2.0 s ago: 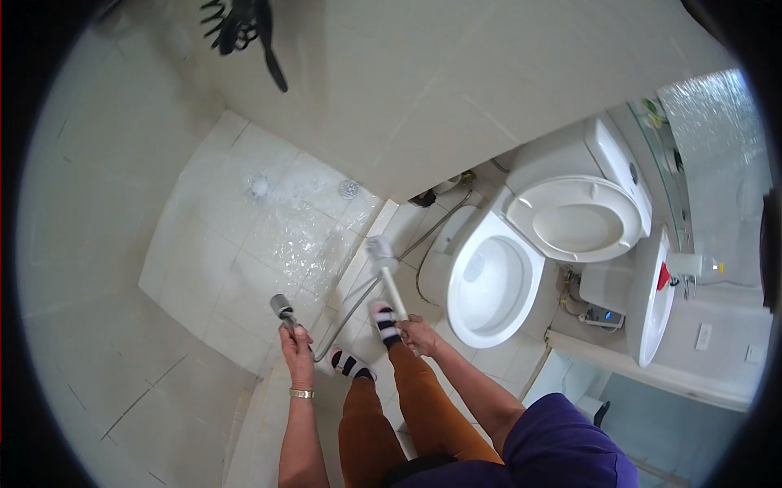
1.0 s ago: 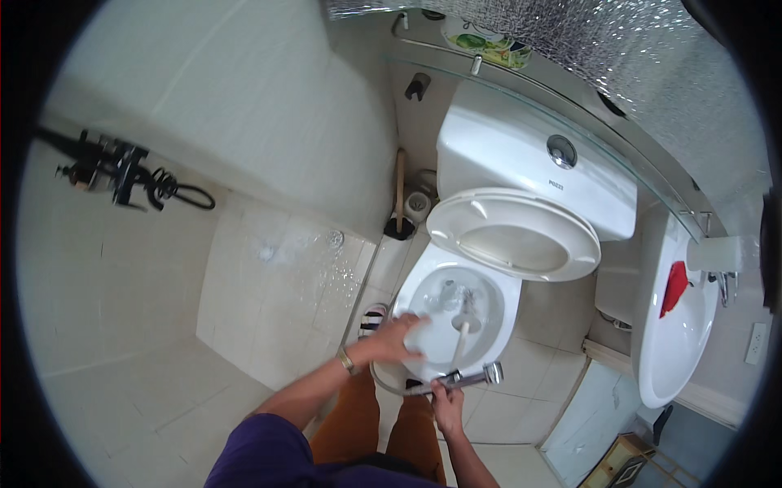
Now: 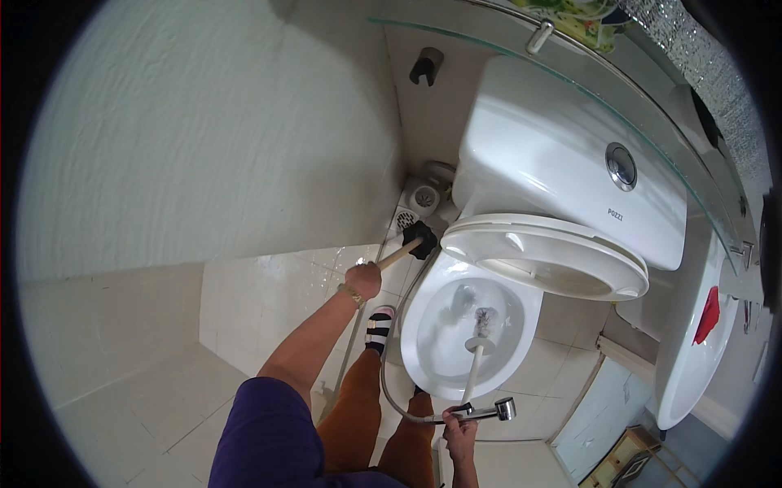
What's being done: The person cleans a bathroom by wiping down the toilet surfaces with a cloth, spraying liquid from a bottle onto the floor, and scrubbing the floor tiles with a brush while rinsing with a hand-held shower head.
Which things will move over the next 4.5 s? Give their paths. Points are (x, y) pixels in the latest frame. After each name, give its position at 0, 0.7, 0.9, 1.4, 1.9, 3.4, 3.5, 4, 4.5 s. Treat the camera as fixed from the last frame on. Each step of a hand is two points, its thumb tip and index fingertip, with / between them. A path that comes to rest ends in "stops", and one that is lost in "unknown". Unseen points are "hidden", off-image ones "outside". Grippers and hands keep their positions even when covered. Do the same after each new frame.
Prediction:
chrome hand-held sprayer: (483, 414) (467, 406) (465, 398) (442, 388) (364, 343) (464, 405) (463, 400) (462, 395) (456, 391)
white toilet brush: (474, 368) (461, 361) (463, 356) (433, 345) (425, 251) (488, 358) (486, 355) (486, 352) (477, 351)
black plunger with wooden handle: (401, 253) (428, 199) (438, 187) (397, 274) (397, 274) (419, 258) (418, 259) (409, 259) (419, 170)
left hand: (373, 279)/(370, 272) (434, 171)/(438, 180) (429, 152)/(438, 163) (415, 411)/(415, 380) (364, 368)/(352, 372) (400, 297)/(397, 287) (403, 300)/(400, 289) (403, 294)/(399, 294) (411, 156)/(420, 157)
right hand: (447, 414)/(448, 415) (434, 406)/(434, 407) (430, 402)/(430, 404) (409, 397)/(411, 393) (424, 306)/(437, 277) (434, 408)/(442, 403) (435, 403)/(444, 399) (438, 397)/(447, 392) (429, 400)/(441, 396)

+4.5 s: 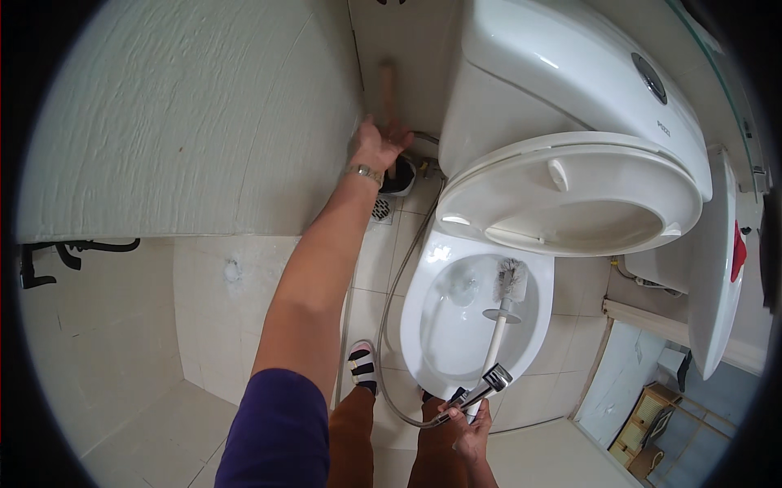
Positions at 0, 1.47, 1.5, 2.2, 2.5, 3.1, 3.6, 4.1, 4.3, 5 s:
chrome hand-held sprayer: (480, 392) (358, 349) (353, 341) (328, 351) (353, 324) (355, 313) (348, 317) (329, 340) (335, 343) (423, 392)
white toilet brush: (496, 338) (401, 302) (397, 299) (380, 266) (389, 238) (405, 247) (393, 240) (362, 315) (402, 325) (482, 323)
black plunger with wooden handle: (391, 132) (416, 154) stops
left hand: (379, 120)/(389, 122) (373, 397)/(363, 378) (363, 387)/(357, 377) (329, 379)/(331, 380) (341, 356)/(340, 354) (337, 342)/(339, 339) (333, 347)/(331, 337) (329, 366)/(324, 354) (329, 375)/(327, 362) (422, 417)/(405, 393)
right hand: (451, 408)/(464, 401) (404, 375)/(414, 364) (402, 362)/(412, 352) (374, 300)/(383, 280) (379, 273)/(391, 252) (379, 273)/(397, 260) (377, 281)/(388, 260) (376, 338)/(377, 326) (429, 364)/(410, 356) (489, 356)/(491, 336)

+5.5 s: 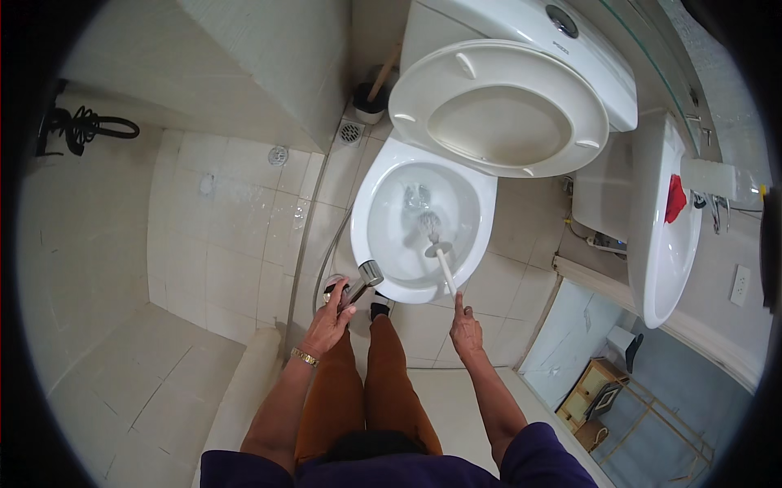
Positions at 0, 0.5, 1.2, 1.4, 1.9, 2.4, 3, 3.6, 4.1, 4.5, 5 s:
chrome hand-held sprayer: (357, 287) (354, 289) (356, 286) (359, 287) (350, 287) (363, 277) (376, 286) (401, 246) (392, 267) (447, 313) (451, 324)
white toilet brush: (445, 268) (443, 278) (441, 276) (446, 273) (444, 277) (436, 272) (429, 269) (402, 280) (412, 267) (450, 281) (438, 304)
clear plastic bottle with yellow cap: (723, 182) (723, 182) (723, 182) (723, 182) (723, 182) (723, 182) (723, 182) (723, 182) (723, 182) (725, 181) (730, 200)
left hand: (355, 307)/(345, 279) (350, 311)/(341, 283) (352, 307)/(342, 282) (352, 309)/(343, 285) (351, 304)/(340, 283) (358, 298)/(342, 277) (359, 310)/(341, 285) (390, 292)/(380, 290) (391, 309)/(379, 284) (431, 339)/(422, 324) (437, 342)/(429, 337)
right hand: (461, 325)/(464, 295) (459, 326)/(464, 303) (467, 326)/(464, 301) (464, 326)/(463, 299) (453, 321)/(459, 306) (448, 310)/(454, 295) (415, 304)/(414, 298) (411, 337)/(411, 313) (697, 272)/(702, 262) (707, 166)/(715, 173) (721, 175)/(732, 188)

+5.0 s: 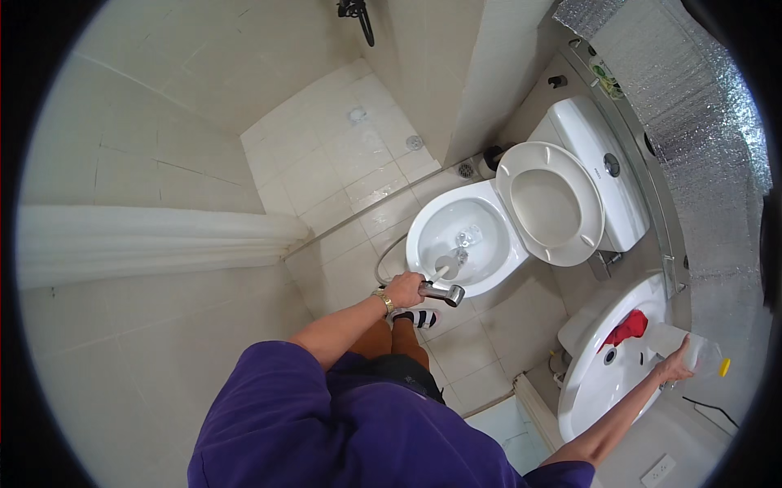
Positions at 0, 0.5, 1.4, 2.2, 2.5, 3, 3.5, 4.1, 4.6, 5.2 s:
chrome hand-held sprayer: (437, 293) (419, 271) (468, 331) (470, 351) (473, 344) (443, 354) (415, 362) (431, 341) (441, 321) (450, 335)
white toilet brush: (441, 273) (432, 258) (463, 307) (464, 336) (463, 331) (443, 337) (425, 342) (448, 326) (453, 318) (464, 331)
clear plastic bottle with yellow cap: (686, 349) (598, 379) (538, 378) (456, 337) (418, 333) (417, 356) (486, 414) (498, 395) (514, 407) (474, 427)
left hand: (420, 295)/(417, 290) (411, 287)/(409, 276) (472, 338)/(462, 325) (466, 354)/(461, 343) (469, 350)/(461, 339) (453, 361)/(447, 353) (418, 366)/(417, 354) (440, 351)/(428, 352) (448, 338)/(438, 335) (456, 347)/(440, 351)
right hand: (688, 334)/(696, 357) (582, 377)/(622, 372) (530, 383)/(553, 346) (460, 344)/(450, 314) (415, 344)/(417, 313) (402, 355)/(419, 335) (482, 403)/(483, 393) (494, 383)/(492, 379) (513, 392)/(508, 391) (463, 417)/(463, 417)

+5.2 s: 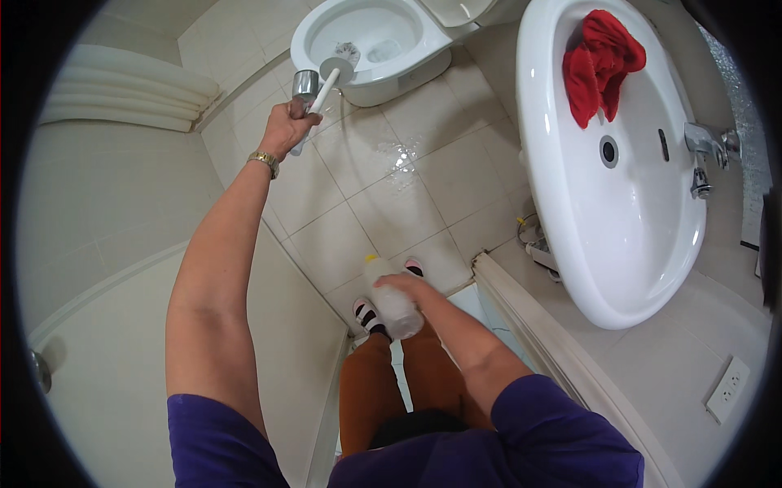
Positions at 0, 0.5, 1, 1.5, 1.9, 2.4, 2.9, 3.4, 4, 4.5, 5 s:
chrome hand-held sprayer: (302, 95) (305, 80) (267, 55) (268, 57) (305, 91) (360, 103) (274, 147) (280, 200) (288, 185) (261, 197) (242, 203)
white toilet brush: (325, 90) (324, 71) (296, 54) (295, 48) (324, 57) (363, 59) (407, 146) (395, 188) (350, 173) (292, 165) (309, 127)
clear plastic bottle with yellow cap: (392, 298) (427, 240) (304, 219) (696, 131) (652, 153) (662, 141) (662, 141) (662, 141) hidden hidden hidden
left hand: (317, 119)/(292, 124) (323, 105)/(314, 97) (277, 79)/(277, 72) (279, 76)/(277, 73) (316, 101)/(309, 94) (348, 114)/(342, 94) (287, 162)/(269, 136) (279, 196)/(289, 192) (275, 187)/(284, 189) (253, 194)/(264, 194) (230, 208)/(241, 204)
right hand: (376, 282)/(382, 287) (417, 226)/(426, 224) (288, 238)/(327, 190) (653, 128)/(686, 147) (633, 155)/(661, 182) (347, 99)/(342, 103) (405, 189)/(410, 190) (403, 206)/(407, 210) (353, 208)/(354, 197) (310, 182)/(310, 174) (313, 160)/(311, 154)

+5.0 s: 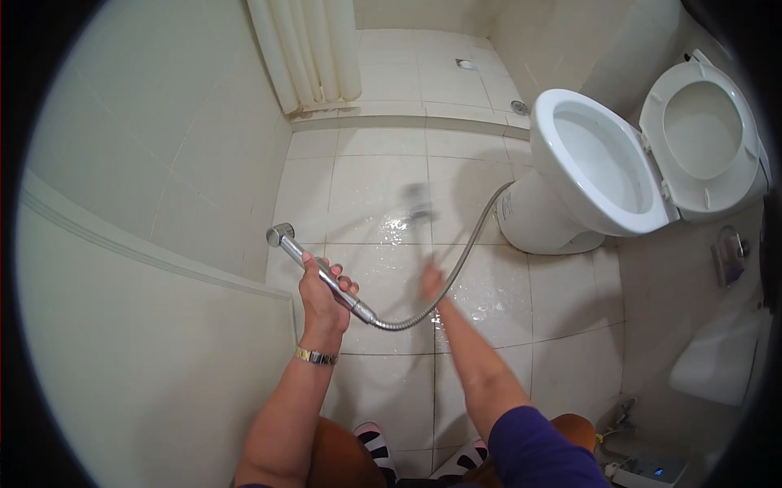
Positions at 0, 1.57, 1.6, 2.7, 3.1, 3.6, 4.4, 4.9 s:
chrome hand-held sprayer: (313, 267) (311, 209) (306, 210) (252, 241) (260, 252) (260, 215) (278, 260) (302, 300)
white toilet brush: (425, 234) (457, 192) (442, 195) (300, 215) (305, 169) (312, 170) (442, 260) (449, 296)
left hand: (287, 259)/(309, 268) (289, 204)/(311, 205) (294, 202)/(315, 202) (244, 231)/(261, 229) (249, 247)/(267, 244) (244, 210)/(262, 209) (272, 254)/(291, 250) (299, 286)/(315, 288)
right hand: (404, 277)/(405, 267) (430, 224)/(433, 212) (420, 222)/(423, 210) (335, 226)/(328, 211) (330, 190)/(327, 174) (329, 199)/(320, 174) (454, 304)/(451, 274) (479, 330)/(475, 299)

